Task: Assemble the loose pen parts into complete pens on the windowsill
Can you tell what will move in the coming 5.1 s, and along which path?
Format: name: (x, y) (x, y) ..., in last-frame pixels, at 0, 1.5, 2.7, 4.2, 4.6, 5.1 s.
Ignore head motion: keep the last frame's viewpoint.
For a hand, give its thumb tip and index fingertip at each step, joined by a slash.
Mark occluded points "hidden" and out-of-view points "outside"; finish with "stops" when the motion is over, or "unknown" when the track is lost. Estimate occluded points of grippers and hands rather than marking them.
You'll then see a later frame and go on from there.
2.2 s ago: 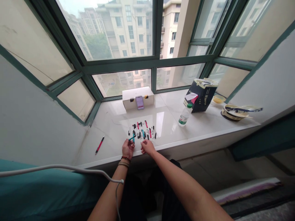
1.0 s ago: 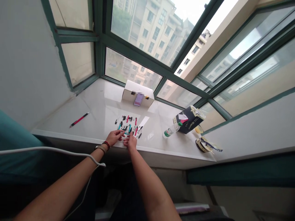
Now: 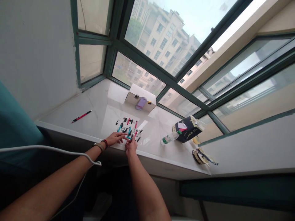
teal pen: (129, 139) (139, 140) (152, 141) (153, 141) (152, 141) (153, 139)
left hand: (125, 137)/(127, 135) (123, 135)/(122, 138) (113, 125)/(113, 127) (115, 132)/(114, 125) (146, 140)/(146, 138) (155, 140)/(154, 141)
right hand: (135, 136)/(131, 139) (142, 136)/(140, 135) (145, 144)/(148, 140) stops

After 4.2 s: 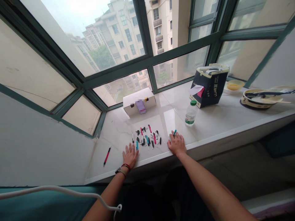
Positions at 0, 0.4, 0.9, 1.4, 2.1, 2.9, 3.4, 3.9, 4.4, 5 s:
teal pen: (175, 133) (174, 133) (172, 131) (134, 139) (133, 146) stops
red pen: (107, 157) (107, 157) (107, 157) (107, 157) (107, 157) (108, 154) (112, 154) (132, 151) (148, 150) (151, 151)
left hand: (136, 151)/(133, 145) (163, 140)/(164, 137) (174, 131)/(174, 132) (134, 140)/(132, 140) (132, 151)/(131, 152) (110, 157)/(109, 154) (111, 157)/(111, 155) (132, 150)/(133, 153) (151, 149)/(149, 153) (152, 150)/(151, 152)
right hand: (170, 141)/(170, 135) (170, 141)/(170, 135) (170, 142)/(170, 132) (170, 141)/(169, 135) (170, 141)/(169, 135) (170, 141)/(169, 135) (170, 141)/(169, 135) (170, 141)/(169, 135) (171, 141)/(170, 135) (155, 142)/(158, 151)

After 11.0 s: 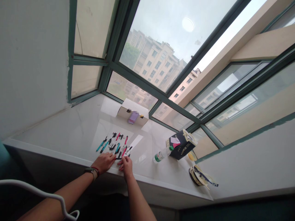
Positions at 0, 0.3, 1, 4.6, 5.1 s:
red pen: (117, 158) (116, 159) (115, 159) hidden outside

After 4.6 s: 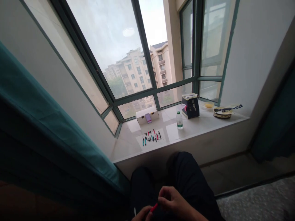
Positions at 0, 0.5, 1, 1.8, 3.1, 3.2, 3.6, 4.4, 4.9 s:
red pen: (153, 209) (162, 190) (156, 161) (148, 161) (152, 154) (152, 155) stops
right hand: (159, 198)/(160, 200) (169, 182)/(169, 185) (162, 159)/(163, 162) (153, 157)/(154, 163) (155, 151)/(155, 152) (155, 151)/(155, 153) (154, 153)/(153, 153) (158, 147)/(157, 149) (155, 150)/(154, 152)

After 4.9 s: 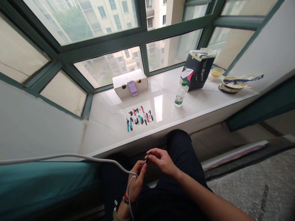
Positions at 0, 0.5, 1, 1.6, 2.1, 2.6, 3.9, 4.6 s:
red pen: (146, 163) (144, 163) (142, 165) (142, 163) (142, 162) (144, 163) (139, 165) (136, 154)
black pen grip section: (147, 158) (146, 158) (144, 161) (145, 158) (144, 159) (145, 159) (158, 117) (154, 117)
left hand: (146, 165)/(148, 165) (144, 166)/(146, 171) (144, 167)/(145, 174) (143, 165)/(143, 173) (144, 165)/(145, 163) (144, 164)/(146, 166) (140, 165)/(143, 168) (137, 154)/(142, 156)
right hand: (150, 156)/(147, 153) (149, 155)/(147, 152) (146, 159)/(145, 156) (147, 154)/(147, 154) (146, 156)/(145, 155) (147, 156)/(146, 155) (158, 119)/(158, 118) (155, 117)/(155, 118)

